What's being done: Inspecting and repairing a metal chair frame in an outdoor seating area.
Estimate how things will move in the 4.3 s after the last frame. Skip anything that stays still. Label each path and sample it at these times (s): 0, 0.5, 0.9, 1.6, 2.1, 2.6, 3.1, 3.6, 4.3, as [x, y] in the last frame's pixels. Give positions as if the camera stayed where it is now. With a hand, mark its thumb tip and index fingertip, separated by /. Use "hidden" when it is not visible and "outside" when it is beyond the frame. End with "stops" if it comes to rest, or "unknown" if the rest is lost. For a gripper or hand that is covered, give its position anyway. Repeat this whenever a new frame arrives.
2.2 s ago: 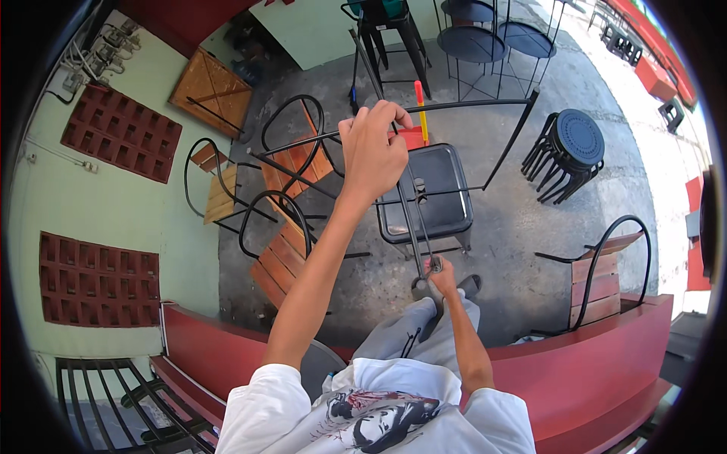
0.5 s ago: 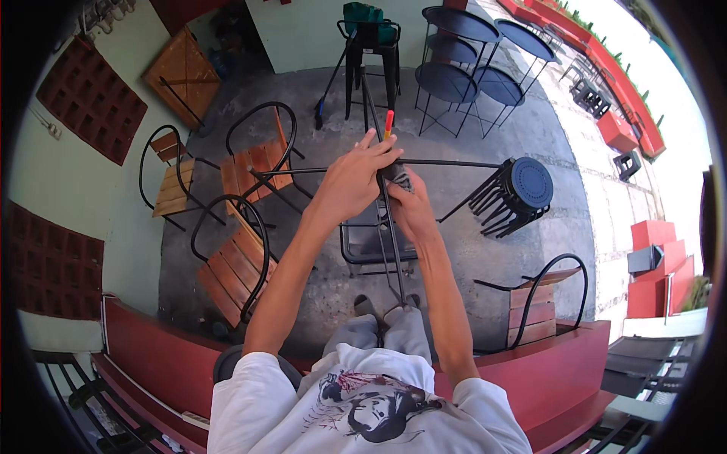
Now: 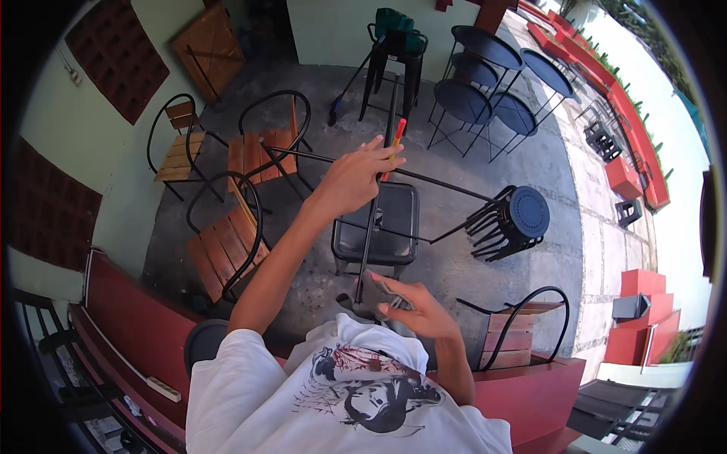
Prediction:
black metal cross-braced frame: [378, 195] [388, 200] [390, 206] [383, 195] [383, 199] [382, 205] stops
gray cleaning cloth: [392, 299] [507, 184] [458, 231] [415, 284] [406, 183] [393, 238] [390, 220] [388, 320] [383, 324]
left hand: [367, 172]/[399, 158] [343, 273]/[353, 253] [298, 266]/[311, 271] [258, 150]/[265, 165] [392, 283]/[401, 274] [379, 299]/[400, 320] [383, 294]/[395, 322] [385, 310]/[389, 299] [386, 290]/[393, 321]
right hand: [382, 304]/[372, 265] [510, 186]/[510, 166] [464, 228]/[453, 209] [412, 286]/[409, 267] [419, 197]/[400, 171] [424, 257]/[388, 242] [417, 223]/[385, 209] [413, 337]/[391, 326] [399, 347]/[382, 330]

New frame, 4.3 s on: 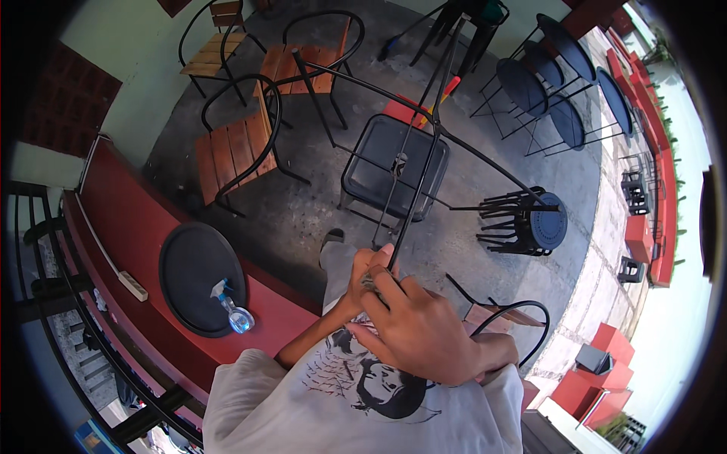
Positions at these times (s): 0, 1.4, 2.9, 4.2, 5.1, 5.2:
gray cleaning cloth: [374, 284] [423, 158] [400, 266] [471, 152] [545, 216] [544, 219]
left hand: [389, 244]/[384, 280] [385, 249]/[362, 268] [479, 101]/[490, 82] [459, 90]/[467, 77] [449, 92]/[461, 81] [448, 91]/[461, 79]
right hand: [383, 316]/[371, 291] [439, 155]/[427, 140] [397, 271]/[412, 251] [469, 202]/[470, 153] [531, 219]/[558, 204] [528, 215]/[555, 198]

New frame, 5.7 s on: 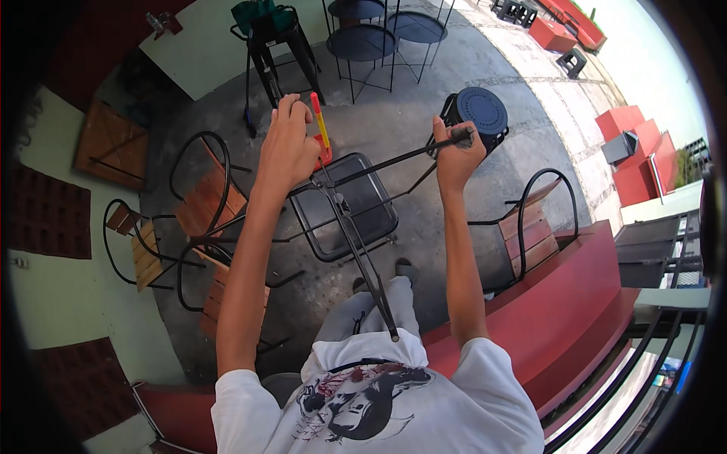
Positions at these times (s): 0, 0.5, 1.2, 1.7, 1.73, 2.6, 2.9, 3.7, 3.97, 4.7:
black metal cross-braced frame: [335, 204] [324, 209] [315, 220] [291, 197] [297, 194] [413, 153] [394, 149] [363, 166] [340, 178] [351, 171]
gray cleaning cloth: [460, 136] [416, 187] [411, 194] [463, 71] [474, 59] [392, 66] [327, 158] [230, 157] [258, 197] [442, 255]
left hand: [304, 140]/[301, 120] [297, 142]/[302, 123] [279, 153]/[267, 143] [155, 220]/[151, 205] [157, 223]/[151, 206] [346, 203]/[330, 188] [339, 201]/[340, 204] [301, 191]/[305, 196] [295, 204]/[300, 211] [278, 206]/[280, 202]
right hand: [435, 120]/[447, 138] [404, 181]/[411, 190] [401, 186]/[405, 184] [442, 68]/[454, 68] [449, 52]/[463, 53] [369, 63]/[367, 67] [320, 161]/[313, 159] [249, 156]/[229, 160] [278, 204]/[231, 201] [444, 248]/[452, 227]

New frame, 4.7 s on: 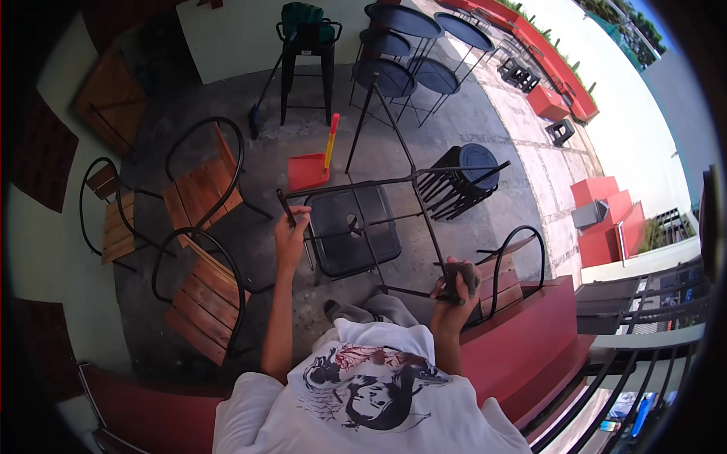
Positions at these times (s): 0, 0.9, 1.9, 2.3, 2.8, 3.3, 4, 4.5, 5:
black metal cross-braced frame: [392, 199] [388, 196] [400, 198] [399, 200] [399, 201] [396, 200] [394, 205] [387, 208] [404, 216]
gray cleaning cloth: [459, 279] [404, 192] [424, 182] [417, 186] [422, 179] [458, 286] hidden hidden [434, 285]
left hand: [305, 215]/[306, 212] [432, 286]/[433, 288] [425, 294]/[434, 304] [425, 290]/[433, 301] [419, 288]/[428, 298] [405, 292]/[418, 299] [391, 283]/[379, 275] [387, 262]/[383, 260] [402, 262]/[413, 268]
right hand: [463, 274]/[468, 259] [427, 197]/[400, 184] [427, 185]/[414, 178] [422, 193]/[410, 180] [429, 185]/[411, 171] [464, 285]/[445, 289] [416, 325]/[412, 308] [431, 305]/[412, 315] [435, 292]/[421, 294]

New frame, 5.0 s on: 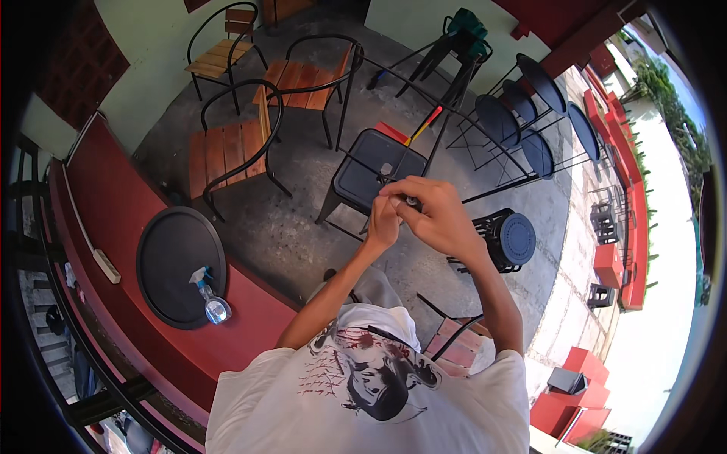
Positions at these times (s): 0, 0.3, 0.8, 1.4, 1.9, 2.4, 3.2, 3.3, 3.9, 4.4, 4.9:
black metal cross-braced frame: [429, 138] [432, 139] [427, 132] [425, 134] [427, 134] [428, 140] [423, 140] [426, 140] [422, 135] stops
gray cleaning cloth: [409, 201] [475, 163] [430, 135] [412, 152] [404, 206] [396, 228] [375, 208] [376, 206] [360, 228] [352, 236] [395, 231]
left hand: [399, 194]/[403, 209] [393, 192]/[393, 207] [433, 96]/[432, 84] [450, 92]/[451, 78] [445, 89]/[451, 76] [448, 88]/[454, 74] [453, 88]/[459, 73] [453, 91]/[459, 76] [464, 90]/[465, 79] [463, 89]/[462, 82] [453, 76]/[448, 82]
right hand: [405, 209]/[392, 198] [475, 160]/[475, 140] [434, 131]/[431, 119] [407, 159]/[413, 134] [415, 228]/[404, 183] [392, 242]/[396, 201] [366, 221]/[380, 189] [355, 209]/[368, 197] [347, 225]/[353, 227] [344, 233]/[351, 235] [397, 236]/[381, 217]

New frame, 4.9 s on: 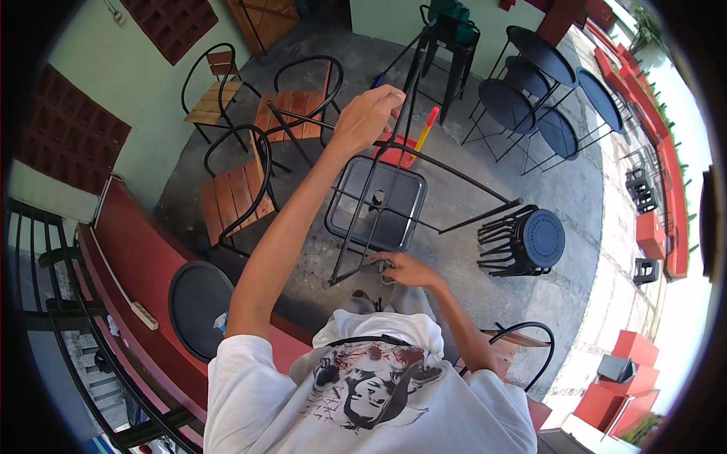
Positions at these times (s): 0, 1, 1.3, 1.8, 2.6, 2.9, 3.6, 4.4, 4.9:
gray cleaning cloth: [385, 270] [440, 173] [407, 154] [398, 175] [398, 163] [455, 189] [532, 171] [507, 229] [484, 266]
left hand: [398, 94]/[402, 98] [319, 109]/[318, 110] [318, 114]/[317, 115] [312, 117]/[311, 117] [310, 108]/[308, 109] [312, 107]/[311, 107] [320, 98]/[313, 98] [306, 98]/[301, 97] [309, 91]/[304, 99]
right hand: [388, 274]/[368, 257] [459, 176]/[418, 167] [415, 153]/[393, 145] [405, 170]/[377, 171] [397, 173]/[393, 147] [461, 200]/[461, 187] [538, 153]/[521, 133] [515, 224]/[510, 213] [496, 259]/[481, 250]

